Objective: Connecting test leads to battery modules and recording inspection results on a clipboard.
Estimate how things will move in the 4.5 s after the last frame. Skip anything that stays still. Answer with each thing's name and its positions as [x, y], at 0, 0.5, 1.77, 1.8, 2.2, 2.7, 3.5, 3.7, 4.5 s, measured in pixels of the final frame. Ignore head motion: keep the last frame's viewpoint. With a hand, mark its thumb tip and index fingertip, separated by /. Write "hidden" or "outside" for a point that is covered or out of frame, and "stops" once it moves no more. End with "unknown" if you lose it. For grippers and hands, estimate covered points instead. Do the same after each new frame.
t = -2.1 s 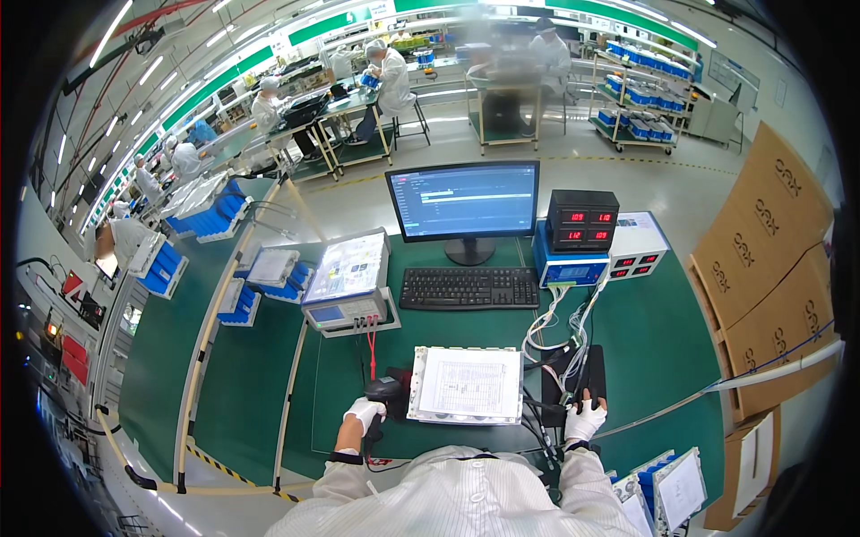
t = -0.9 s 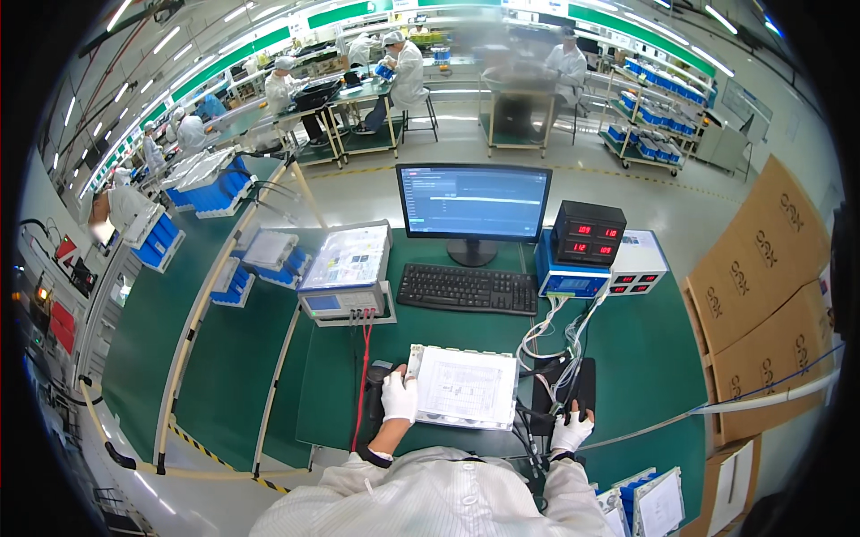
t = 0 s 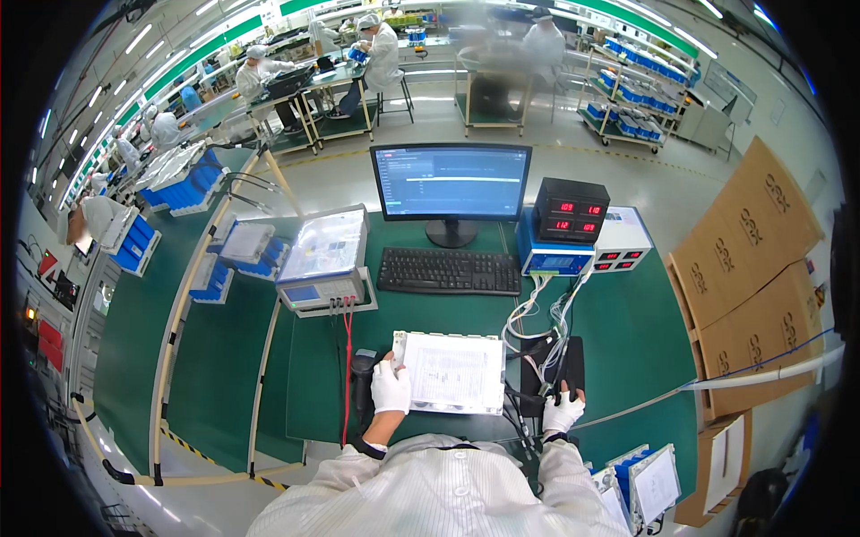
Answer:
blue battery module with paper sheet: [449, 372] [449, 372] [449, 372] [449, 372] [449, 372] [445, 371] [437, 406] [442, 407] [439, 400]
left hand: [402, 368]/[391, 355] [396, 367]/[387, 354] [394, 366]/[389, 353] [394, 366]/[391, 353] [345, 370]/[348, 362] [395, 350]/[401, 355] [441, 333]/[434, 337] [447, 333]/[442, 323] [414, 412]/[414, 407]
right hand: [553, 400]/[566, 383] [559, 339]/[551, 338] [558, 385]/[552, 380] [560, 381]/[554, 376] [579, 360]/[571, 358] [487, 372]/[490, 377] [414, 468]/[420, 453] [460, 460]/[467, 452] [453, 451]/[457, 446]

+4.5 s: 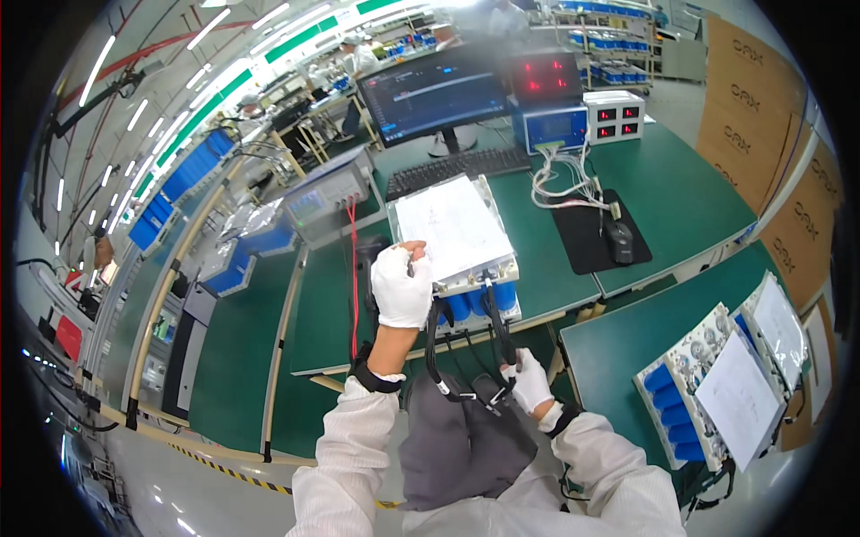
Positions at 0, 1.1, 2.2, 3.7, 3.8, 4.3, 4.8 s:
red test lead with clamp: [355, 282] [355, 282] [374, 310] [346, 326] [349, 330] [360, 328] [357, 333]
left hand: [420, 253]/[421, 249] [478, 288]/[448, 247] [398, 395]/[397, 396] [354, 315]/[359, 296] [353, 318]/[357, 300] [369, 336]/[370, 321] [364, 336]/[366, 320]
right hand: [504, 365]/[509, 359] [492, 393]/[482, 389] [487, 399]/[483, 401] [495, 434]/[487, 369] [498, 430]/[489, 365] [581, 392]/[567, 343] [581, 382]/[578, 331]

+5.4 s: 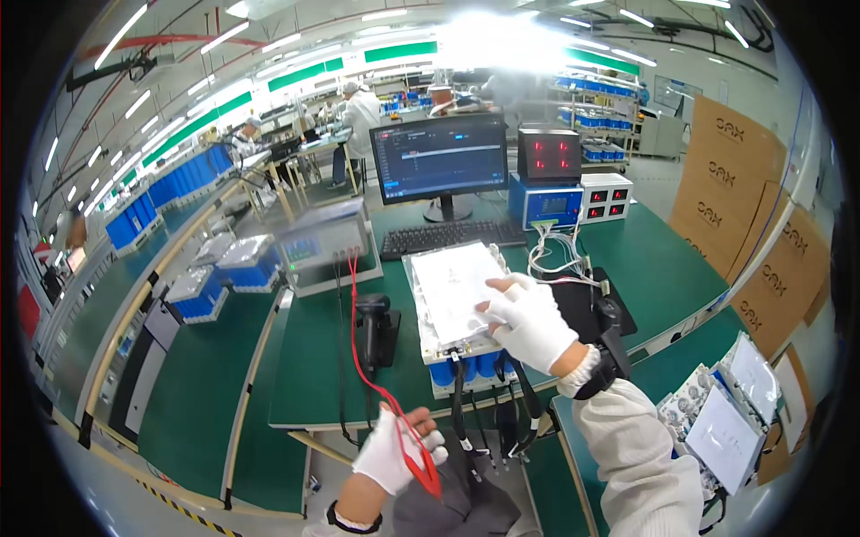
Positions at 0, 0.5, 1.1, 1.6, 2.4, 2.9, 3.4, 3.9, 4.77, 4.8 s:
red test lead with clamp: [387, 400] [392, 416] [360, 310] [385, 290] [410, 304] stops
black test lead with clamp: [341, 383] [341, 383] [341, 383] [341, 383] [340, 393] [342, 431] [377, 445] [376, 448] stops
left hand: [381, 405]/[423, 415] [421, 464]/[441, 459] [355, 315]/[390, 318] [410, 288]/[424, 302] [347, 434]/[330, 430] [363, 476]/[364, 475] [417, 474]/[421, 464] [398, 473]/[414, 468] stops
right hand: [499, 324]/[486, 308] [498, 330]/[501, 313] [473, 468]/[474, 456] [468, 472]/[465, 472] [469, 469]/[461, 475] [472, 474]/[464, 483] [470, 479]/[467, 493] [465, 478]/[459, 494] [462, 488]/[460, 495] [463, 484]/[459, 493]

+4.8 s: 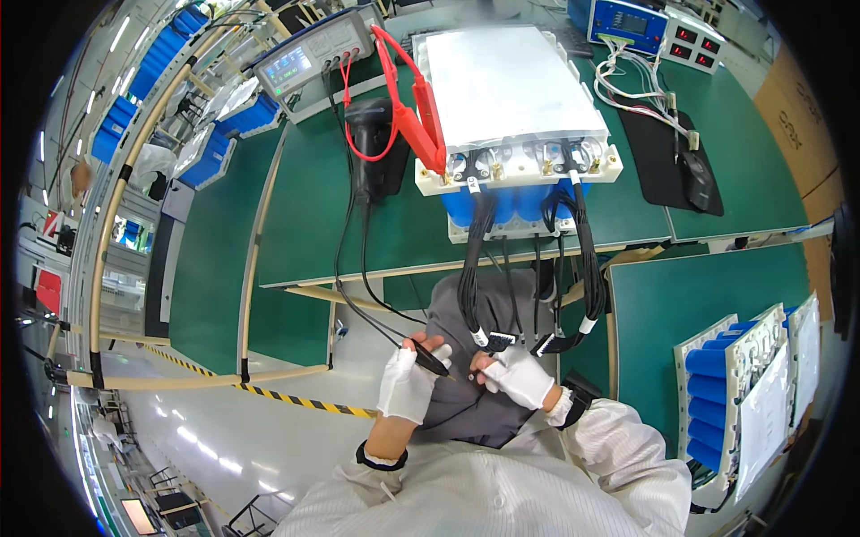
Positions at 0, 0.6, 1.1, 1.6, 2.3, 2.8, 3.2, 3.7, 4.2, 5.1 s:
black computer mouse: [697, 180] [697, 180] [697, 180] [697, 180] [689, 157] [695, 172] stops
black test lead with clamp: [370, 317] [377, 315] [360, 258] [360, 270] [360, 271] [368, 275] [367, 270] [366, 271] [367, 277] [355, 295]
left hand: [403, 342]/[422, 336] [417, 340]/[432, 340] [418, 341]/[433, 339] [442, 327]/[453, 322] [452, 332]/[455, 322] [452, 337]/[455, 319] [453, 340]/[457, 317] [455, 337]/[459, 317] [460, 337]/[464, 318] [415, 334]/[445, 349]
right hand: [481, 361]/[475, 370] [485, 356]/[474, 362] [496, 346]/[488, 353] [676, 184]/[691, 173] [660, 155]/[681, 139] [679, 173]/[699, 157] [677, 172]/[690, 155] [677, 170]/[685, 154] [645, 234]/[651, 219] [479, 371]/[474, 379]

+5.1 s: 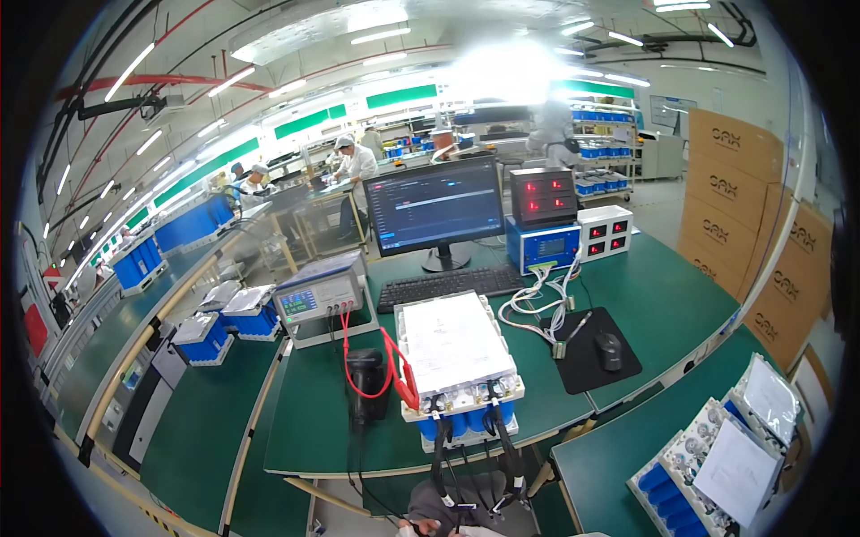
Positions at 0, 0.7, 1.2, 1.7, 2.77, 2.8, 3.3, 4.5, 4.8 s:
red test lead with clamp: [390, 362] [390, 362] [390, 362] [390, 362] [390, 362] [390, 362] [390, 362] [409, 362] [413, 360]
black test lead with clamp: [357, 481] [335, 465] stops
left hand: [399, 519]/[426, 529] outside/[376, 526] [444, 525]/[446, 520] [436, 525]/[438, 519] [441, 523]/[437, 519] [442, 523]/[438, 519] [447, 528]/[444, 523] [416, 365]/[442, 367] [405, 388]/[412, 368]
right hand: outside outside outside/[452, 532] outside/[453, 525] [467, 528]/[466, 522] [467, 529]/[466, 523] [482, 513]/[482, 503] [476, 510]/[467, 517] [475, 512]/[465, 516]

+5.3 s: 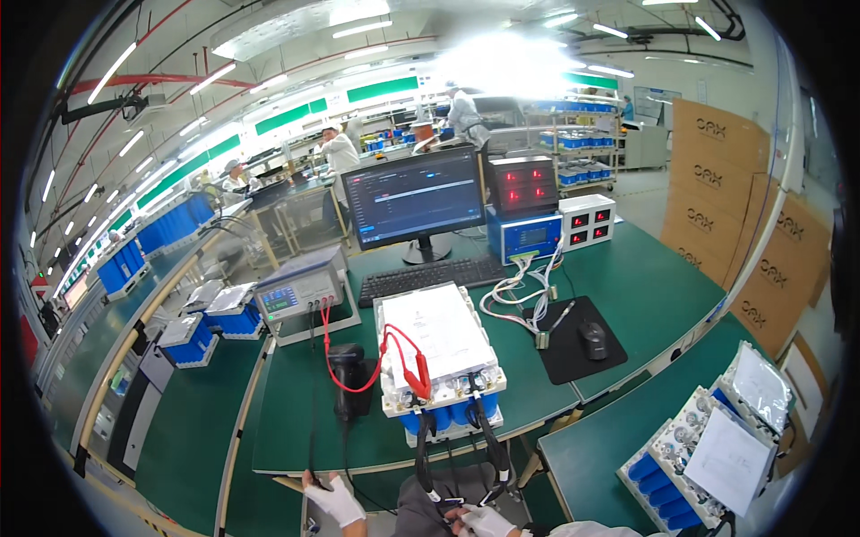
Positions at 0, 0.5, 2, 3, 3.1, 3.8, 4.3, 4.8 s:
black test lead with clamp: [313, 456] [312, 463] [337, 476] [355, 482] [355, 482] [358, 481] [347, 470] [287, 462]
left hand: [332, 479]/[308, 473] [350, 519]/[349, 519] [394, 518]/[405, 511] [421, 514]/[423, 506] [422, 514]/[423, 506] [424, 514]/[425, 506] [419, 521]/[428, 519] [343, 510]/[353, 504]
right hand: [459, 512]/[448, 518] [451, 519]/[443, 530] [484, 500]/[480, 500] [585, 354]/[594, 330] [585, 354]/[593, 330] [570, 409]/[574, 400] [457, 532]/outside [456, 531]/outside

